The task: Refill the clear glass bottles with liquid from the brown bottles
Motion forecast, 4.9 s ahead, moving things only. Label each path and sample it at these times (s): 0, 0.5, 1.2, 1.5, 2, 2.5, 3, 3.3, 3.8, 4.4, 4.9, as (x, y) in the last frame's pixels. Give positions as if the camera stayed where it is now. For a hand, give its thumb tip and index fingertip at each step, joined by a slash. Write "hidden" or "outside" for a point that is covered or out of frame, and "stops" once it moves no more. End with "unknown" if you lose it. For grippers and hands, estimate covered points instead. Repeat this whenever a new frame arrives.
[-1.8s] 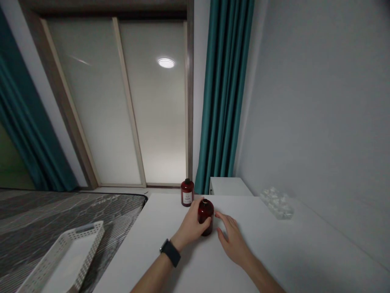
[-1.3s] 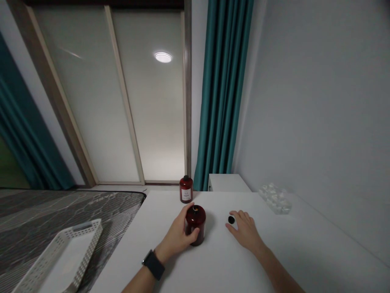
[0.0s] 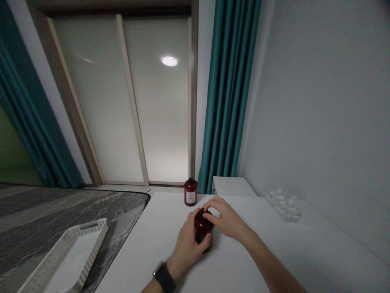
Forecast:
small black bottle cap: (204, 213) (204, 212) (204, 213) (204, 213) (204, 213) (207, 215) (209, 215) (208, 215) (212, 211) (209, 214) (207, 214)
left hand: (207, 235)/(203, 210) (207, 234)/(202, 210) (208, 234)/(202, 211) (208, 235)/(202, 211) (206, 231)/(203, 212) (204, 229)/(201, 216) (204, 228)/(202, 210) (199, 223)/(202, 216) (199, 221)/(202, 216) (208, 228)/(207, 211) (208, 227)/(206, 211)
right hand: (205, 214)/(204, 214) (208, 216)/(206, 216) (207, 215)/(205, 216) (208, 215)/(205, 215) (210, 215)/(206, 216) (211, 216)/(204, 214) (212, 216)/(202, 215) (211, 216)/(205, 214) (214, 213)/(207, 212) (211, 217)/(205, 215) (209, 218)/(204, 215)

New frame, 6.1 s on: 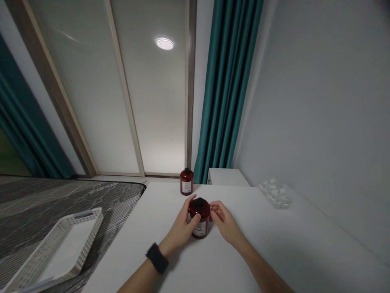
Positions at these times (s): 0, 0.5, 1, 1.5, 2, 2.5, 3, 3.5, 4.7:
brown bottle with white label: (199, 218) (177, 210) (157, 188) (157, 187) (155, 185) (152, 181) stops
brown bottle with white label: (186, 181) (186, 181) (187, 183) (178, 185) (169, 184) (167, 180) stops
small black bottle cap: (200, 203) (177, 195) (156, 177) (157, 175) (154, 173) (152, 170) stops
left hand: (200, 213)/(197, 197) (179, 206)/(180, 192) (158, 183)/(159, 176) (158, 202)/(153, 187) (155, 198)/(152, 190) (152, 194)/(152, 186) stops
right hand: (210, 211)/(208, 208) (197, 202)/(196, 197) (191, 197)/(193, 180) (180, 199)/(182, 186) (169, 198)/(172, 186) (167, 193)/(170, 181) stops

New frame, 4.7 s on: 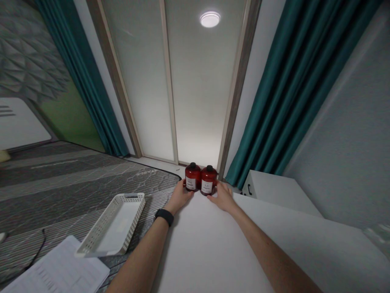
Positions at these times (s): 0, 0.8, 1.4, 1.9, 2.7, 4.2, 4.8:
left hand: (192, 192)/(191, 181) (193, 192)/(193, 194) (251, 248)/(255, 251) (255, 266)/(264, 270) (256, 267)/(263, 269) (254, 272)/(262, 272) (259, 270)/(265, 272)
right hand: (209, 196)/(212, 180) (217, 203)/(223, 182) (271, 261)/(256, 241) (276, 268)/(261, 258) (277, 272)/(263, 260) outside/(263, 268) (317, 250)/(303, 238)

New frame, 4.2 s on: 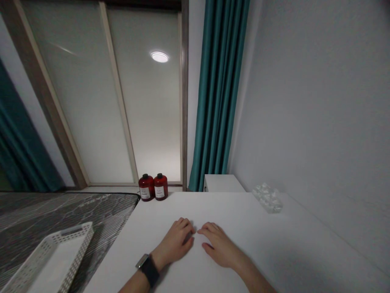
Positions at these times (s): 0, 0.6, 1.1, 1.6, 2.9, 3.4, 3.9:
square clear glass bottle: (263, 194) (263, 194) (262, 192) (246, 196) (191, 224) stops
square clear glass bottle: (272, 203) (272, 203) (271, 202) (259, 207) (210, 225) (214, 214) (213, 218)
left hand: (190, 239)/(195, 237) (193, 237)/(197, 236) (195, 237)/(197, 234) (194, 235)/(197, 235) (192, 233)/(193, 212) stops
right hand: (206, 245)/(196, 234) (224, 210)/(219, 206) (262, 187)/(264, 182) (245, 194)/(245, 188) (210, 236)/(209, 217) (214, 221)/(215, 204) (214, 227)/(217, 208)

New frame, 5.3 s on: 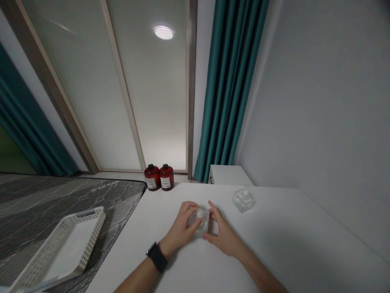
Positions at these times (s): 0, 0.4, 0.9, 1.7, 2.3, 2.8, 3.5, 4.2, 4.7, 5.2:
square clear glass bottle: (200, 221) (201, 225) (203, 238) (208, 231) stops
left hand: (202, 219)/(203, 212) (204, 221)/(204, 220) (210, 240)/(205, 227) (210, 241)/(204, 223) stops
right hand: (205, 236)/(208, 203) (203, 242)/(203, 219) (205, 248)/(205, 209) (213, 225)/(214, 201) (212, 232)/(213, 203) (209, 232)/(214, 202) (210, 233)/(211, 205) (211, 231)/(214, 204) (212, 230)/(211, 206) (211, 226)/(210, 208)

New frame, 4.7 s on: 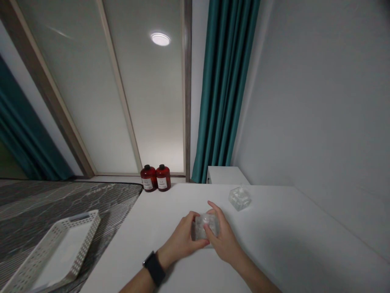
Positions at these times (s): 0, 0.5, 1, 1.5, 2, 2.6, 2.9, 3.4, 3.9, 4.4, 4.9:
brown bottle with white label: (163, 178) (163, 178) (163, 178) (163, 178) (163, 178) (163, 178) (163, 178) (163, 179) (167, 182) (190, 222) (198, 223)
square clear glass bottle: (206, 229) (206, 230) (206, 231) (206, 230) (214, 216) (219, 207) stops
left hand: (207, 241)/(203, 222) (206, 242)/(202, 221) (205, 242)/(201, 221) (201, 248)/(202, 219) (200, 235)/(203, 222) (198, 233)/(202, 224) (188, 214)/(191, 213) (164, 170)/(166, 166) (168, 173)/(171, 171) (188, 204)/(190, 202) (202, 234)/(197, 208)
right hand: (208, 228)/(207, 204) (207, 223)/(205, 206) (211, 214)/(209, 205) (209, 245)/(207, 203) (217, 225)/(220, 194) (226, 207)/(231, 189) (215, 219)/(207, 215) (199, 240)/(191, 243) (200, 241)/(190, 229) (202, 231)/(200, 210) (216, 216)/(210, 210)

